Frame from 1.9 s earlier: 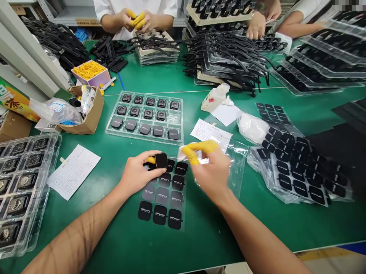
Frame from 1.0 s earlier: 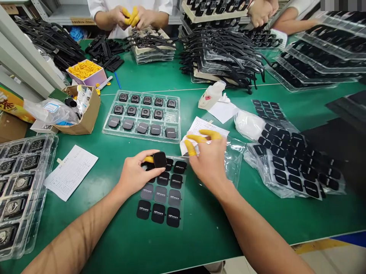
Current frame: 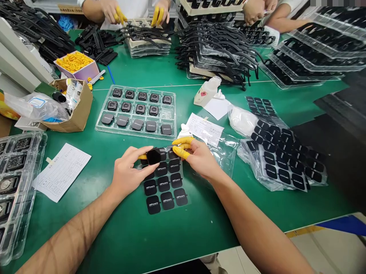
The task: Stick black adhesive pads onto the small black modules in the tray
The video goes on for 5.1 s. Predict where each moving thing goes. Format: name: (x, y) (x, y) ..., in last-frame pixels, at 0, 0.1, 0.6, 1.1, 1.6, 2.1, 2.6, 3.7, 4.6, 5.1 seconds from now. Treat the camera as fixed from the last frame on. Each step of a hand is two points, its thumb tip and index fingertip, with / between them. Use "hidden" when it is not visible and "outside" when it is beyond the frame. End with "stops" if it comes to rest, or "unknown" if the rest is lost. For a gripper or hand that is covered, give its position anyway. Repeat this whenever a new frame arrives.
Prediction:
small black square watch module: (153, 156) (154, 156) (156, 157) (159, 161) (159, 161) (159, 160) (158, 162) hidden (167, 112) (167, 112)
small black square watch module: (153, 110) (153, 110) (153, 110) (153, 110) (153, 110) (153, 110) (153, 110) (150, 112) (155, 160) (155, 155)
clear sheet of black adhesive pads: (164, 181) (165, 182) (168, 186) (168, 186) (168, 186) (168, 186) (168, 186) (158, 190) (169, 182) (169, 182)
black adhesive pad with white logo: (173, 153) (173, 154) (163, 160) (157, 161) (158, 161) (158, 159) (158, 162) hidden (167, 111) (167, 111)
left hand: (156, 163)/(153, 149) (157, 163)/(152, 148) (158, 167)/(156, 150) (160, 170)/(158, 154) (160, 171)/(159, 154) (160, 171)/(159, 156) (161, 170)/(158, 155) (150, 165)/(158, 152) (162, 172)/(157, 149) (161, 167)/(153, 148)
right hand: (171, 148)/(172, 146) (170, 148)/(172, 147) (167, 156)/(170, 152) (158, 157)/(163, 156) (157, 156)/(163, 156) (152, 166)/(161, 146) (156, 157)/(158, 149) (151, 116)/(156, 110) (156, 159)/(159, 155) (192, 149)/(195, 145)

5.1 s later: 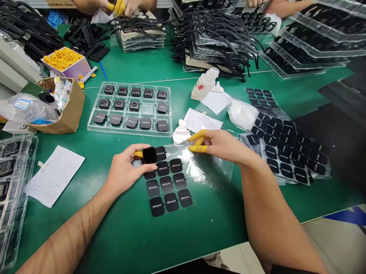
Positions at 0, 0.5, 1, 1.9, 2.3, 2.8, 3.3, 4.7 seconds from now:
small black square watch module: (149, 155) (150, 158) (148, 159) (149, 157) (151, 159) (146, 153) (153, 161) (153, 162)
clear sheet of black adhesive pads: (166, 180) (166, 180) (166, 180) (166, 180) (166, 180) (173, 177) (169, 185) (169, 185)
small white wiping cloth: (181, 133) (185, 141) (147, 157) (176, 138) stops
black adhesive pad with white logo: (160, 153) (160, 153) (160, 153) (160, 153) (160, 153) (182, 154) (152, 161) (153, 161)
black adhesive pad with white logo: (176, 165) (176, 165) (176, 165) (176, 165) (176, 165) (181, 154) hidden hidden
left hand: (157, 167)/(149, 148) (154, 169)/(149, 152) (153, 167)/(149, 151) (154, 167)/(148, 151) (155, 168)/(151, 152) (153, 163)/(145, 146) (155, 171)/(154, 153) (156, 173)/(153, 156)
right hand: (188, 147)/(192, 143) (175, 139)/(177, 138) (151, 156)/(149, 156) (169, 140)/(169, 136) (164, 152)/(162, 144) (185, 153)/(189, 154) (153, 157)/(159, 154) (149, 156)/(154, 150)

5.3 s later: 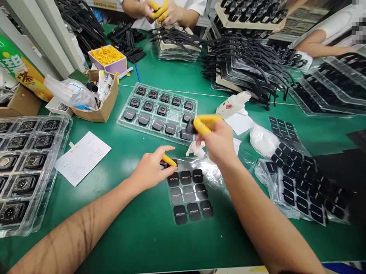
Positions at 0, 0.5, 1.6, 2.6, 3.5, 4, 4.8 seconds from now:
small black square watch module: (192, 126) hidden (174, 113) stops
small black square watch module: (162, 110) (160, 110) (178, 160) (176, 161) (182, 167) (183, 173) (178, 161)
clear sheet of black adhesive pads: (188, 192) (187, 192) (190, 190) (190, 190) (186, 190) (189, 188) (182, 181)
small white wiping cloth: (196, 150) (196, 150) (196, 150) (177, 158) (200, 140) stops
black adhesive pad with white logo: (192, 126) hidden (174, 113) stops
black adhesive pad with white logo: (173, 164) (171, 164) hidden hidden hidden (187, 158) (185, 161)
black adhesive pad with white logo: (197, 176) (196, 176) (201, 169) hidden hidden hidden hidden
left hand: (177, 170)/(176, 150) (173, 169)/(177, 152) (179, 170)/(177, 153) (178, 171)/(176, 154) (178, 177)/(189, 170) (185, 182)/(193, 171) (180, 173)/(178, 154)
right hand: (188, 121)/(191, 123) (156, 112)/(163, 107) (208, 155)/(206, 156) (179, 159)/(178, 159) (189, 162)/(184, 156) (195, 155)/(194, 156) (191, 161)/(190, 159)

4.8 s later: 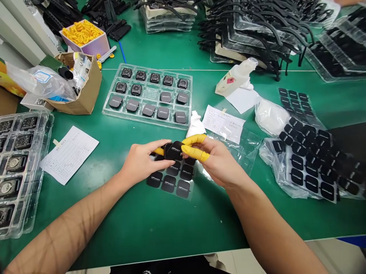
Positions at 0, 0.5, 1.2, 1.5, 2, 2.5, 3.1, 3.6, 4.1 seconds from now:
small black square watch module: (170, 151) (173, 153) (172, 154) (171, 154) (172, 155) (193, 125) (148, 94) stops
small black square watch module: (136, 90) (136, 90) (136, 90) (136, 90) (136, 90) (136, 90) (136, 90) (136, 92) (168, 153)
clear sheet of black adhesive pads: (172, 172) (172, 172) (172, 172) (172, 172) (172, 172) (167, 174) (165, 176) (165, 177) (167, 174)
black adhesive pad with white logo: (176, 150) (176, 154) (173, 154) (172, 154) (172, 154) (193, 124) (148, 93) stops
left hand: (173, 163)/(171, 142) (174, 165)/(171, 144) (174, 167)/(172, 147) (175, 167)/(173, 146) (177, 166)/(173, 147) (167, 159)/(177, 148) (162, 160)/(175, 149) (162, 162)/(177, 152) (175, 165)/(167, 133)
right hand: (181, 150)/(183, 147) (176, 150)/(179, 148) (174, 151)/(176, 148) (174, 151)/(178, 139) (175, 144)/(174, 139) (188, 117)/(192, 116) outside (129, 95)/(133, 86) (168, 147)/(170, 145)

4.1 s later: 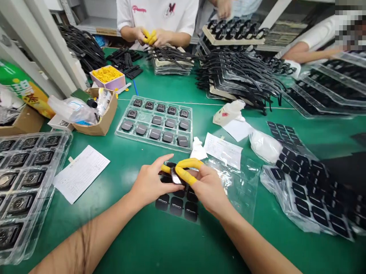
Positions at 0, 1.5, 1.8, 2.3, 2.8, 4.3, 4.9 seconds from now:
small black square watch module: (176, 175) (166, 173) (168, 173) (173, 168) (177, 172) (177, 177) (178, 176)
clear sheet of black adhesive pads: (178, 198) (178, 198) (178, 198) (178, 198) (184, 182) (187, 195) (187, 195)
small white wiping cloth: (198, 150) (184, 172) (178, 172) (199, 153) stops
black adhesive pad with white logo: hidden hidden hidden (197, 171) (197, 168) (178, 176) (178, 175)
left hand: (183, 188)/(174, 156) (177, 184)/(177, 165) (178, 184)/(178, 165) (179, 179)/(175, 160) (182, 183)/(179, 163) (179, 186)/(181, 169) (180, 187)/(181, 170)
right hand: (178, 170)/(178, 168) (177, 172)/(171, 176) (176, 170)/(175, 172) (200, 161)/(202, 146) (196, 163)/(195, 160) (178, 175)/(183, 170) (179, 166)/(179, 160)

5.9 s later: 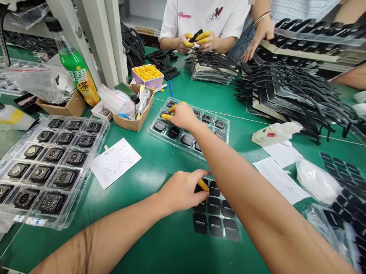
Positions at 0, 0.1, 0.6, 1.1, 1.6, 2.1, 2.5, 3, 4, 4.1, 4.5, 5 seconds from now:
small black square watch module: (193, 137) (191, 133) (182, 115) stops
small black square watch module: (166, 115) (167, 114) (222, 184) (217, 188) (208, 184) (210, 183) (206, 183) (200, 185) (205, 185) (204, 187) (208, 189) (205, 191)
clear sheet of black adhesive pads: (214, 207) (216, 208) (235, 222) stops
small white wiping cloth: (241, 169) (241, 169) (241, 169) (241, 169) (241, 169) (250, 165) (221, 181) (209, 182) (209, 185) (210, 184) (210, 185) (204, 184)
black adhesive pad with white logo: (192, 136) (190, 132) (182, 114) stops
left hand: (206, 194)/(213, 177) (205, 194)/(214, 178) (216, 199)/(209, 166) (216, 199)/(219, 179) (210, 196)/(210, 174) (216, 194)/(210, 173) (210, 193)/(205, 172) (206, 195)/(209, 178) (208, 195)/(209, 178) (206, 194)/(208, 178) (210, 197)/(216, 182) (210, 197)/(216, 182)
right hand: (163, 117)/(169, 114) (162, 117)/(168, 112) (222, 180)/(223, 170) (235, 189)/(234, 187) (281, 167)/(277, 158) (249, 166)/(243, 164) (216, 182)/(216, 178) (210, 185)/(205, 180) (210, 186)/(208, 183) (211, 186)/(210, 182) (209, 186)/(207, 182) (209, 183)/(207, 181)

